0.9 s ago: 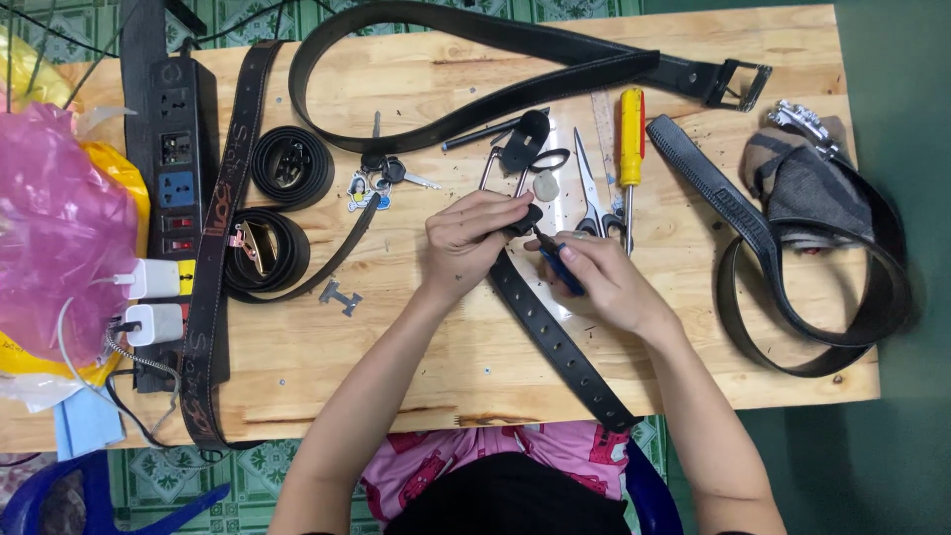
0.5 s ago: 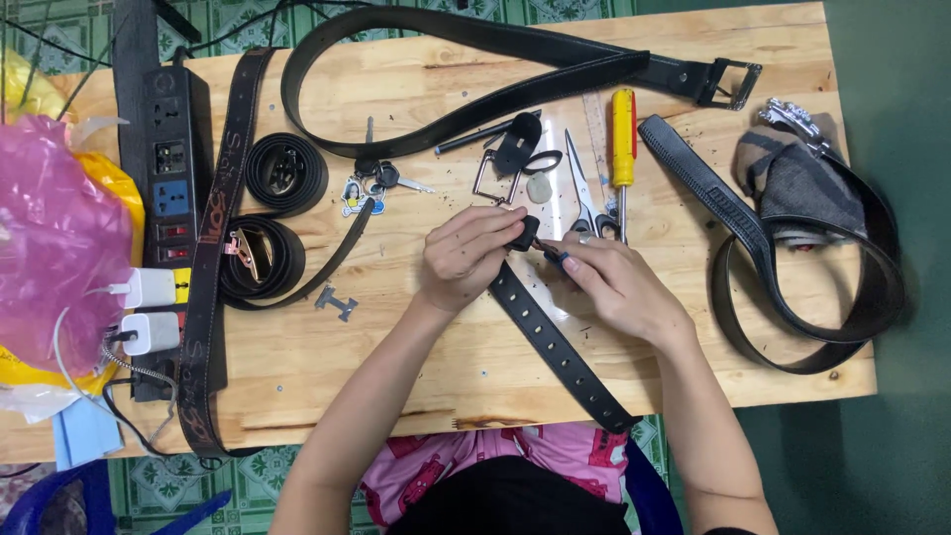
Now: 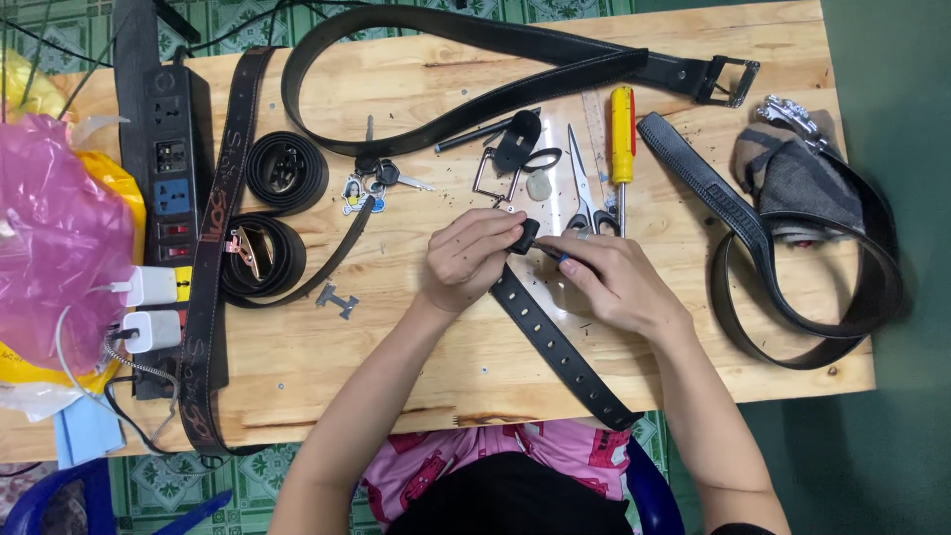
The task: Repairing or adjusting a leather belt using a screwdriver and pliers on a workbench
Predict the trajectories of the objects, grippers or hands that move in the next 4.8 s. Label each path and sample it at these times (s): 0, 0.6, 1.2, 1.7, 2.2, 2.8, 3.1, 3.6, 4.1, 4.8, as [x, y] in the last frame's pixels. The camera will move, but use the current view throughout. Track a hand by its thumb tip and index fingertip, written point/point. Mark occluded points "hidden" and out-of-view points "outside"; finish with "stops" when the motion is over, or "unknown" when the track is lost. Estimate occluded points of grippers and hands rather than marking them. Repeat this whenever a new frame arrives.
black leather belt strap with holes: [550, 343] [544, 342] [545, 344] [544, 343] [543, 344] [540, 348] [541, 346] [534, 348] [526, 355] [524, 351]
blue-handled pliers: [565, 257] [575, 242] [563, 248] [564, 246] [561, 246] [572, 247] [572, 244] [577, 238] [573, 253] [574, 256]
left hand: [507, 229]/[525, 237] [523, 220]/[509, 217] [511, 214]/[509, 215] [513, 216]/[515, 218] [515, 219]/[513, 219] [516, 219]/[510, 217] [523, 222]/[512, 201] [528, 240]/[537, 228] [528, 255]/[532, 253] [529, 258]/[536, 240]
right hand: [567, 256]/[538, 244] [580, 245]/[550, 244] [539, 257]/[550, 207] [543, 254]/[554, 203] [540, 255]/[552, 202] [549, 253]/[562, 203] [549, 248]/[570, 198] [555, 248]/[570, 189] [551, 269]/[558, 216] [550, 271]/[552, 222]

